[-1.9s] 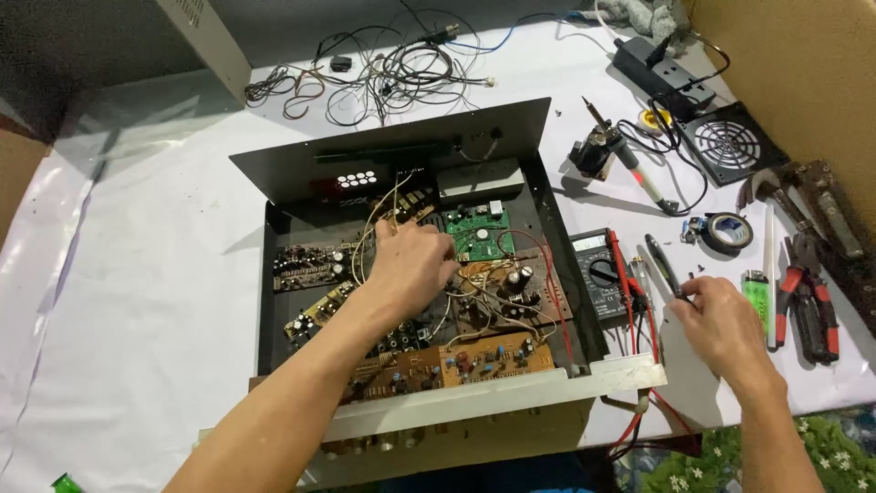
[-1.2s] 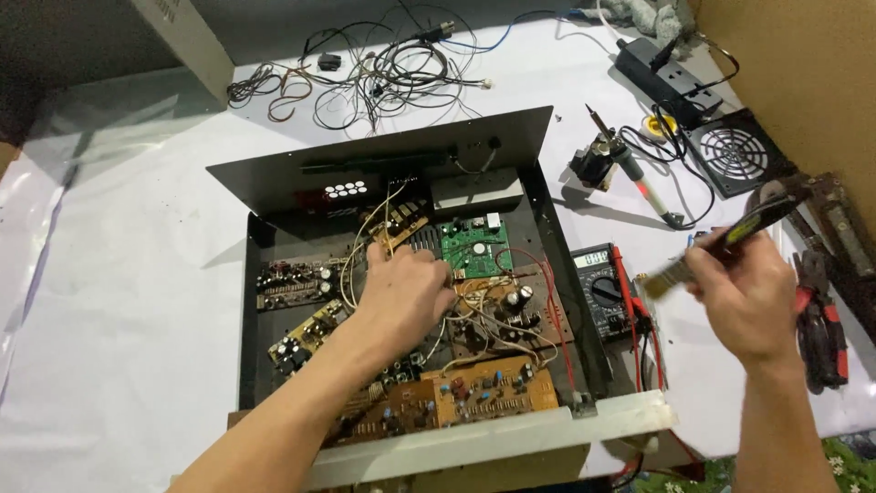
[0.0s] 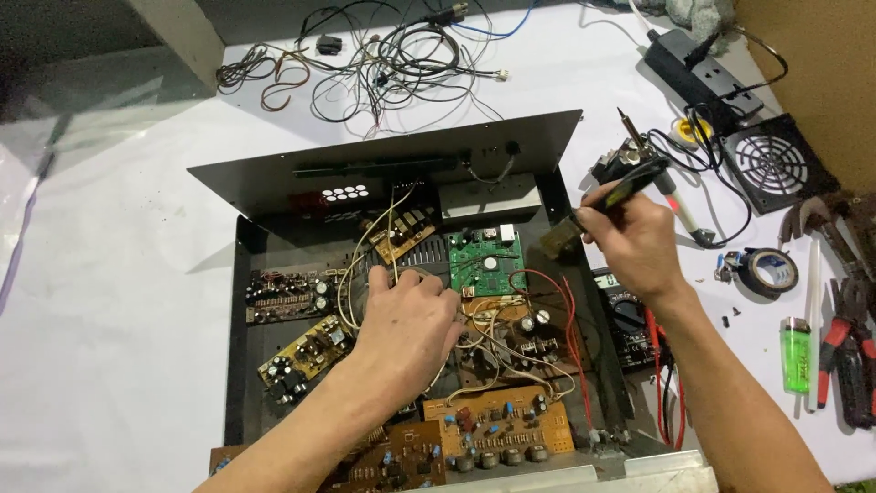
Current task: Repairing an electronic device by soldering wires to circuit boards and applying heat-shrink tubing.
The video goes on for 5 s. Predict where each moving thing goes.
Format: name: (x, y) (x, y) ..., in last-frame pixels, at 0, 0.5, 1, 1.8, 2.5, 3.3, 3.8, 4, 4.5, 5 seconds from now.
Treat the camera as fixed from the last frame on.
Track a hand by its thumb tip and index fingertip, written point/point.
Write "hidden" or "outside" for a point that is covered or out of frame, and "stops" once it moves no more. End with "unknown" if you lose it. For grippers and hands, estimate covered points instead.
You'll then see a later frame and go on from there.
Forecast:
black-handled paintbrush: (605, 205) (590, 212) (583, 212) (595, 187) (568, 214) (592, 208) (812, 204) (804, 296) (720, 306) (724, 302)
right hand: (582, 213)/(582, 206) (565, 221)/(565, 216) (553, 233)/(553, 226) (568, 195)/(569, 193) (536, 232)/(529, 221) (559, 226)/(559, 218) (764, 197)/(760, 189) (794, 282)/(802, 277) (693, 336)/(700, 322) (674, 333)/(682, 330)

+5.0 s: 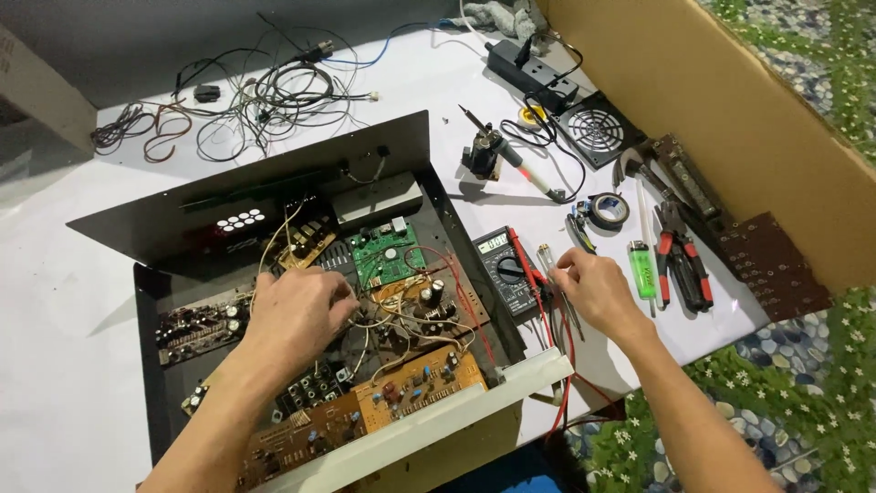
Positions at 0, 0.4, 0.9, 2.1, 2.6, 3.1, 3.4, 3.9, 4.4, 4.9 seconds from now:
left hand: (351, 307)/(346, 304) (348, 303)/(340, 299) (348, 291)/(326, 305) (277, 252)/(281, 259) (251, 248)/(264, 255) (268, 276)/(261, 281) (243, 277)/(260, 271) (247, 275)/(254, 276) (295, 285)/(300, 286) (255, 266)/(263, 255)
right hand: (554, 273)/(562, 270) (549, 272)/(563, 269) (559, 261)/(570, 263) (564, 260)/(572, 260) (566, 259)/(572, 259) (566, 258)/(574, 260) (566, 259)/(574, 260) (563, 260)/(572, 262) (559, 263)/(569, 265) (557, 265)/(568, 258)

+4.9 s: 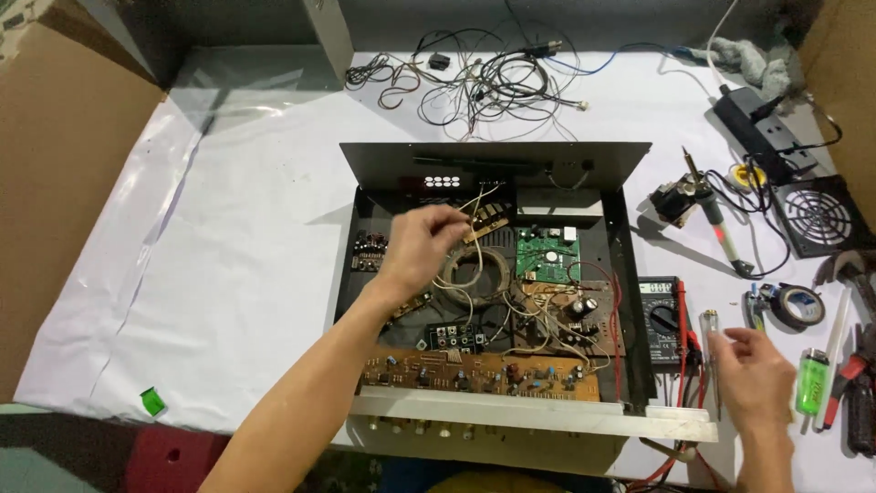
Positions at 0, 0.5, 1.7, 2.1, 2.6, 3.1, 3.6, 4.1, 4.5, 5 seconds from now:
thin black wire: hidden (569, 267) (502, 258) (520, 254) (494, 246) (505, 239) (497, 221) (495, 235) (493, 239) (502, 242)
left hand: (465, 230)/(472, 223) (444, 223)/(447, 215) (449, 227)/(452, 223) (451, 232)/(458, 225) (466, 255)/(469, 259) (464, 247)/(466, 246) (466, 246)/(469, 246) (475, 243)/(477, 234) (481, 244)/(484, 240) (490, 245)/(490, 238)
right hand: (713, 336)/(727, 334) (594, 255)/(594, 241) (503, 250)/(502, 261) (519, 241)/(510, 248) (505, 253)/(509, 252) (513, 238)/(510, 236) (516, 229)/(504, 221) (518, 244)/(506, 235) (503, 236)/(495, 227) (512, 244)/(508, 236)

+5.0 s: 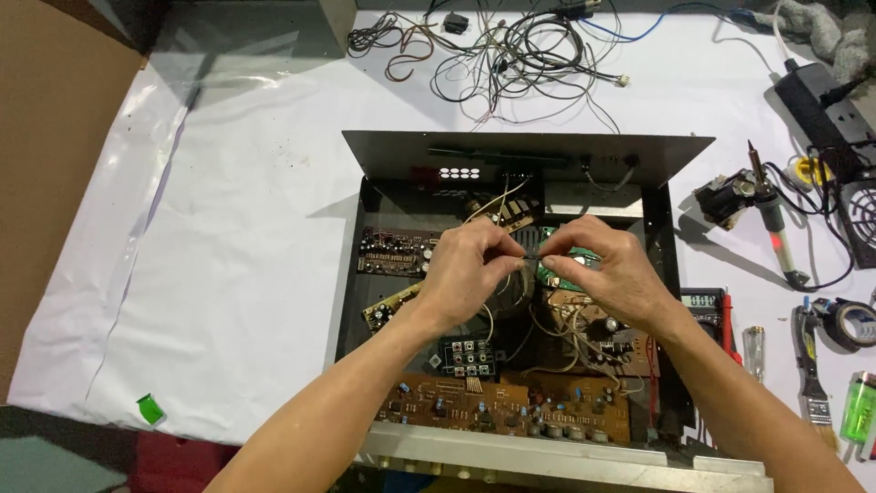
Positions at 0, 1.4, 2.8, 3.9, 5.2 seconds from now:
thin black wire: (532, 259) (546, 284) (544, 263) (537, 281) (549, 273)
left hand: (519, 263)/(519, 255) (530, 283)/(528, 281) (524, 263)/(527, 282) (529, 286)/(530, 295) (533, 282)/(534, 285)
right hand: (544, 264)/(541, 254) (559, 262)/(556, 263) (562, 262)/(562, 253) (546, 271)/(547, 286) (564, 262)/(550, 255)

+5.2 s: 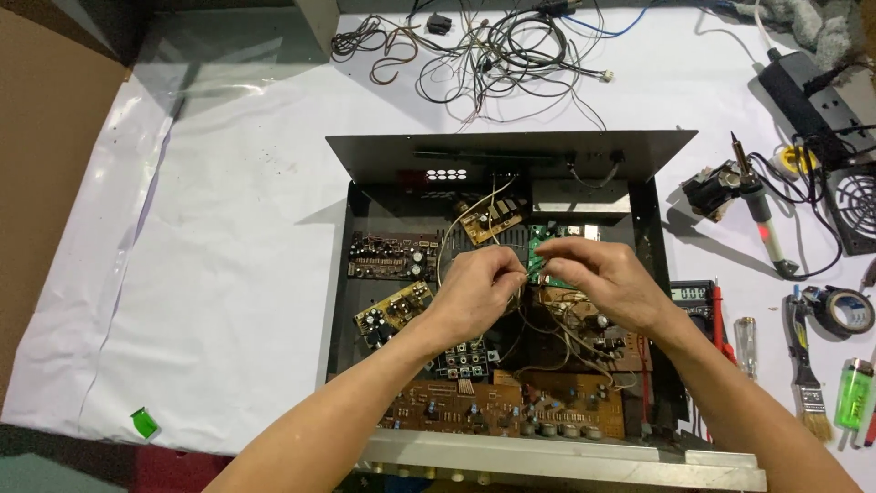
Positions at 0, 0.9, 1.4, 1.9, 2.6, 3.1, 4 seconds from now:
thin black wire: (535, 270) (546, 285) (551, 271) (541, 272) (537, 271) (537, 271) (540, 265)
left hand: (520, 279)/(521, 283) (537, 282)/(534, 299) (536, 282)/(540, 278) (533, 279)/(536, 273) stops
right hand: (550, 259)/(537, 252) (650, 222)/(643, 227) (582, 271)/(573, 276) (549, 281)/(549, 265) (550, 271)/(541, 267) (547, 274)/(542, 264) (555, 260)/(547, 260)

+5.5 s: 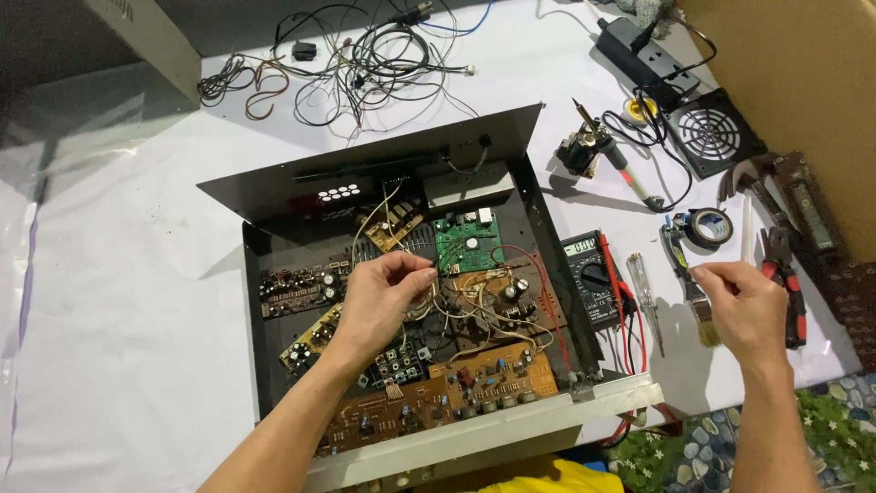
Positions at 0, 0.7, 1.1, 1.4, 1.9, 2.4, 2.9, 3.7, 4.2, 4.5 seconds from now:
small black insulation scrap: (693, 274) (659, 303) stops
left hand: (431, 274)/(433, 276) (434, 273)/(438, 273) (435, 270)/(432, 269) (439, 268)/(432, 260) (439, 272)/(432, 266) (429, 264)/(428, 259) (438, 269)/(431, 263) (435, 273)/(432, 266) stops
right hand: (699, 273)/(698, 272) (698, 261)/(687, 252) (494, 280)/(487, 269) (445, 260)/(440, 256) (439, 256)/(440, 259) (439, 251)/(436, 254) (437, 255)/(438, 256) stops

